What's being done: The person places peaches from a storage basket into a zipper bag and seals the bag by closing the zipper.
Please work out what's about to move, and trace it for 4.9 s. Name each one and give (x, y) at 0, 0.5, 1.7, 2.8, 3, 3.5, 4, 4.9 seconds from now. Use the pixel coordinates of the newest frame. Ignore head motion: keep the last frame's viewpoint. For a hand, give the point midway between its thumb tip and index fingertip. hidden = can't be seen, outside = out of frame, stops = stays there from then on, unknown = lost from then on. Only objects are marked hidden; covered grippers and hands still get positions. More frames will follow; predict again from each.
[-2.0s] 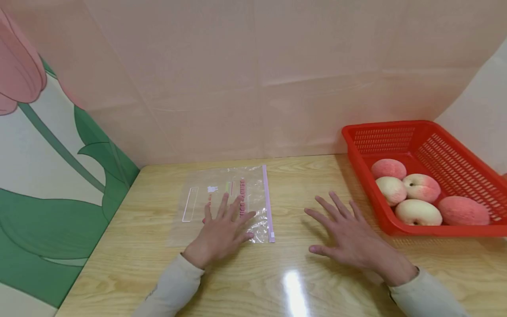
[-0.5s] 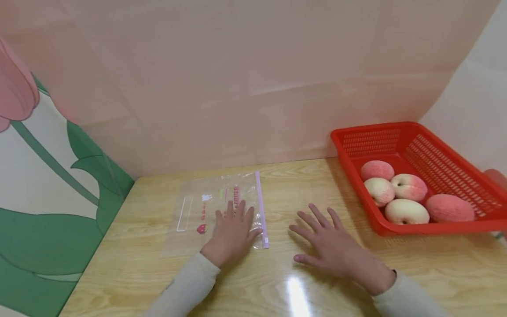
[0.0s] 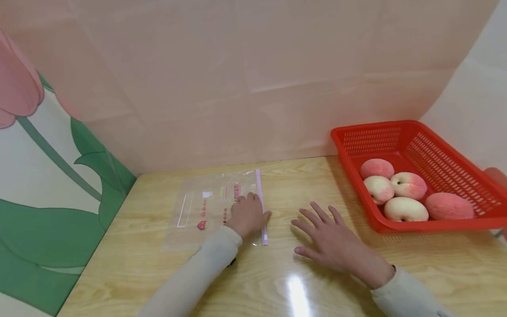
clear zipper bag with pink seal: (218, 209) (218, 209) (222, 210) (222, 212) (221, 210) (221, 209) (222, 209) (229, 205)
left hand: (272, 206) (268, 207) (272, 212) (275, 202) (273, 200) (260, 200) (257, 205) (257, 193)
right hand: (304, 237) (306, 237) (285, 219) (281, 220) (280, 220) (279, 220) (284, 222) (290, 222)

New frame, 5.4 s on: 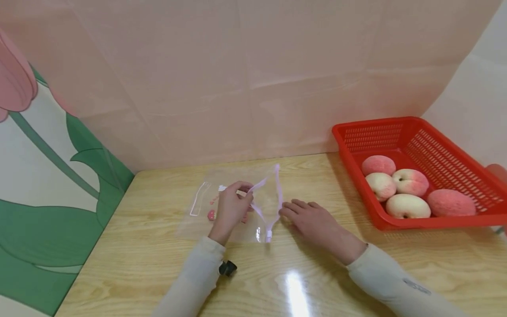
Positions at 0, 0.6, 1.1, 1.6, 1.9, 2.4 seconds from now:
right hand: (296, 218) (294, 216) (294, 217) (314, 194) (347, 176) unknown

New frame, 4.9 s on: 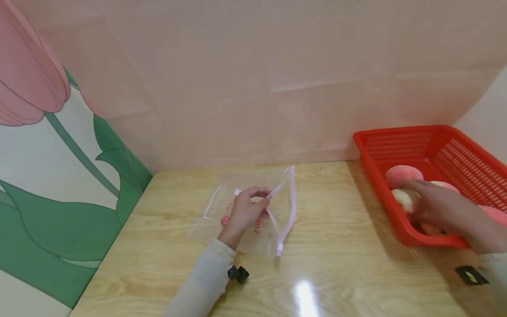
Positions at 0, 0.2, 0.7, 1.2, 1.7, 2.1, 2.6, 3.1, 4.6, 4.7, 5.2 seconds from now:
cream and pink peach: hidden (407, 200) (408, 198) (409, 194) (411, 184) (412, 182) (410, 180) (376, 192) (304, 211) stops

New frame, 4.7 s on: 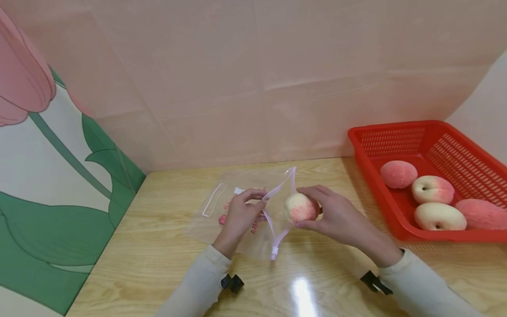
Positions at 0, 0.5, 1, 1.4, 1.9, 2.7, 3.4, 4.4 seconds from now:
clear zipper bag with pink seal: (242, 212) (246, 216) (248, 218) (250, 218) (252, 220) (252, 222) (244, 227) (246, 220)
cream and pink peach: (300, 209) (301, 209) (295, 214) (291, 215) (290, 218) (291, 219) (284, 220) (279, 217)
left hand: (277, 198) (280, 199) (284, 201) (284, 202) (284, 201) (286, 205) (285, 209) (286, 201)
right hand: (306, 209) (306, 209) (301, 213) (299, 216) (299, 220) (307, 214) (301, 221) (298, 216)

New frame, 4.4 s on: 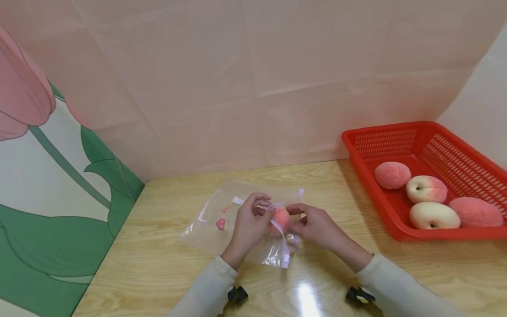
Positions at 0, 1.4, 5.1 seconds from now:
clear zipper bag with pink seal: (243, 225) (241, 222) (242, 213)
cream and pink peach: (276, 221) (262, 221) (262, 221)
left hand: (283, 205) (277, 201) (259, 187)

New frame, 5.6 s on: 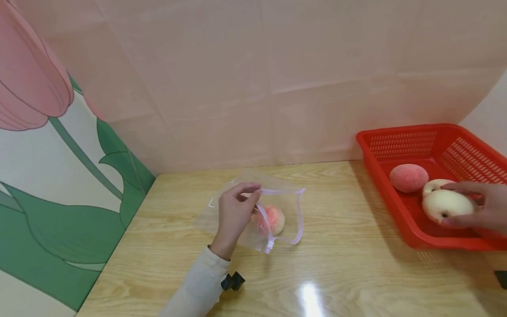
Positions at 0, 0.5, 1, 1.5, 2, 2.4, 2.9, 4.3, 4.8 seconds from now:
pale yellow peach: hidden (441, 198) (433, 195) (424, 194) (410, 189) (397, 186) (381, 190) (325, 208) (307, 216)

